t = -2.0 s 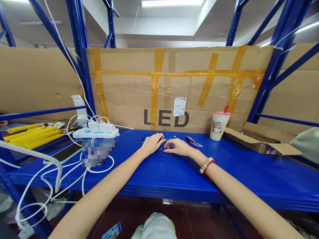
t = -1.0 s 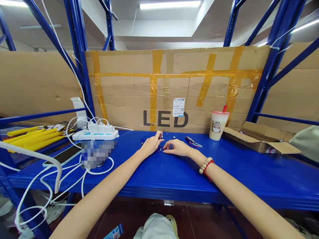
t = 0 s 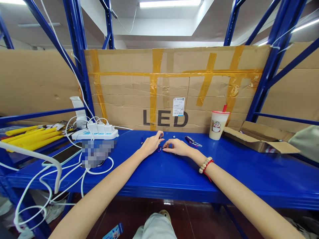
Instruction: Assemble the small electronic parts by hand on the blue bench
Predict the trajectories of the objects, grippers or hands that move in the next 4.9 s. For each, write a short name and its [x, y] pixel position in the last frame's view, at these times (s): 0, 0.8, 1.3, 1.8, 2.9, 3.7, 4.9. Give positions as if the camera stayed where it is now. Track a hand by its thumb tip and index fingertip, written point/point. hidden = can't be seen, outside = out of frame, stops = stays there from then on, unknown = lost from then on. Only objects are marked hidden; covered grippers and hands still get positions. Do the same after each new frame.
right hand: [164, 149]/[163, 149] [164, 148]/[163, 149] [164, 149]/[163, 149] [164, 149]/[163, 149] [166, 146]/[165, 147] [169, 139]/[169, 140] [168, 142]/[169, 142]

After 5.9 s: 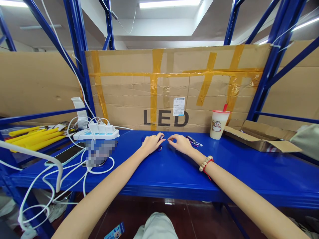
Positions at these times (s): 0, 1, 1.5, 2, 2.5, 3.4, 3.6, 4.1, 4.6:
small dark blue part with metal tip: [160, 148] [160, 148] [167, 142] [168, 145] [166, 143] [166, 145] [166, 144] [165, 146] [159, 148]
left hand: [165, 139]/[163, 136] [165, 141]/[163, 140] [167, 143]/[168, 143] [168, 145]/[168, 147] [167, 142]/[167, 144] [167, 146]/[167, 146] [167, 146]/[167, 147] [167, 146]/[166, 147] [163, 140]/[162, 139]
right hand: [169, 140]/[169, 142] [167, 138]/[166, 139] [169, 142]/[169, 144] [169, 145]/[170, 146] [168, 142]/[168, 143] [168, 145]/[168, 145] [168, 144]/[168, 146] [167, 146]/[167, 147] [168, 148]/[166, 147]

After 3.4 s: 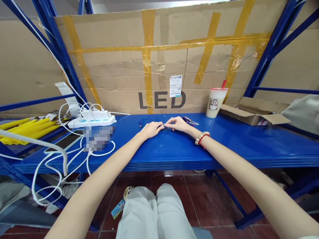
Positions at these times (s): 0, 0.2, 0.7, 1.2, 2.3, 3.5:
small dark blue part with metal tip: [163, 126] [163, 126] [163, 127] [157, 129] [159, 125] [158, 127]
left hand: [164, 127]/[164, 128] [164, 127]/[164, 128] [164, 127]/[164, 128] [160, 121]/[159, 121] [163, 123]/[162, 124] [162, 126]/[160, 127]

